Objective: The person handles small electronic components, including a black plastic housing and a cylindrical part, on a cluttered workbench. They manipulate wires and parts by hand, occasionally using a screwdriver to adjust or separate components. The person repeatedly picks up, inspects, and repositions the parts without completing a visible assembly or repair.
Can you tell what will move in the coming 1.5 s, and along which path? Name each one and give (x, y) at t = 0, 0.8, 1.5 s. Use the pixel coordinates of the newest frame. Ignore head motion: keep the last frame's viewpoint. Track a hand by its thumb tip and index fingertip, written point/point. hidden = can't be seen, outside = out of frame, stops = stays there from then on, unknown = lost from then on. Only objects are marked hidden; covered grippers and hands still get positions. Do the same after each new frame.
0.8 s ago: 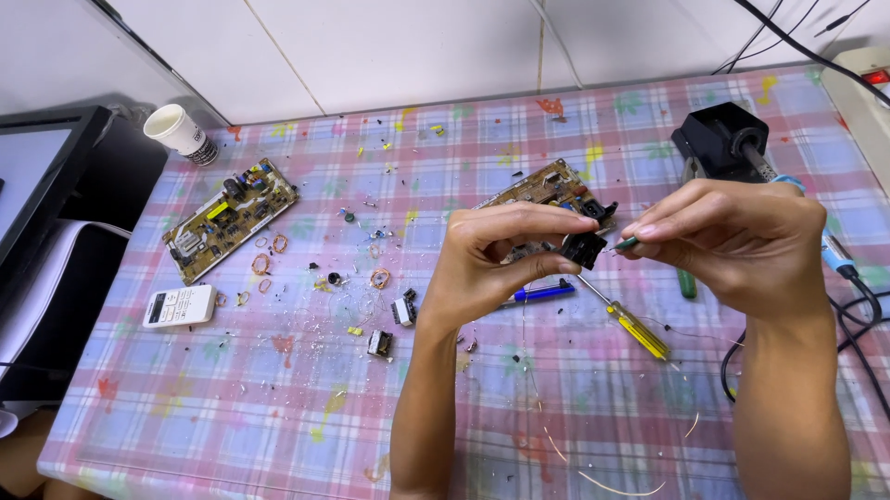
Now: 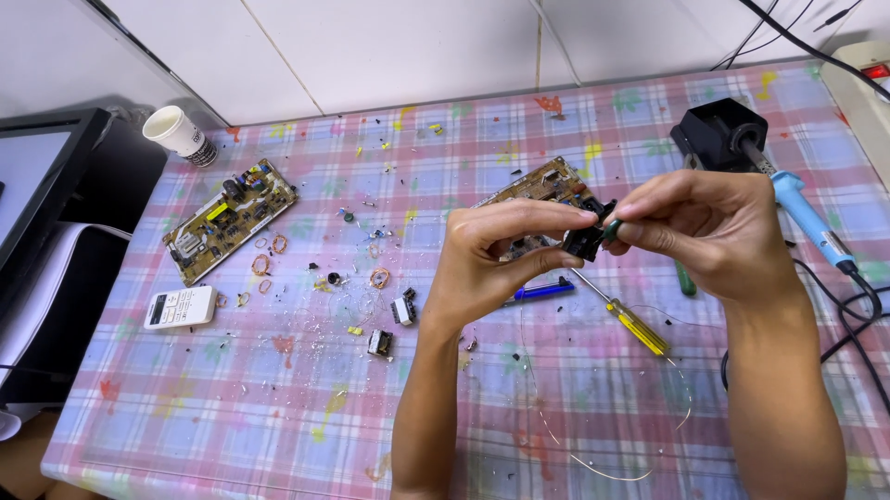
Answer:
black plastic housing: (584, 237) (583, 231) (547, 210)
thin copper wire: (626, 479) (626, 462) (630, 440)
left hand: (584, 263)/(585, 222) (587, 259)/(581, 215) (552, 232)/(539, 192)
right hand: (623, 237)/(628, 217) (613, 251)/(615, 244) (654, 219)/(654, 214)

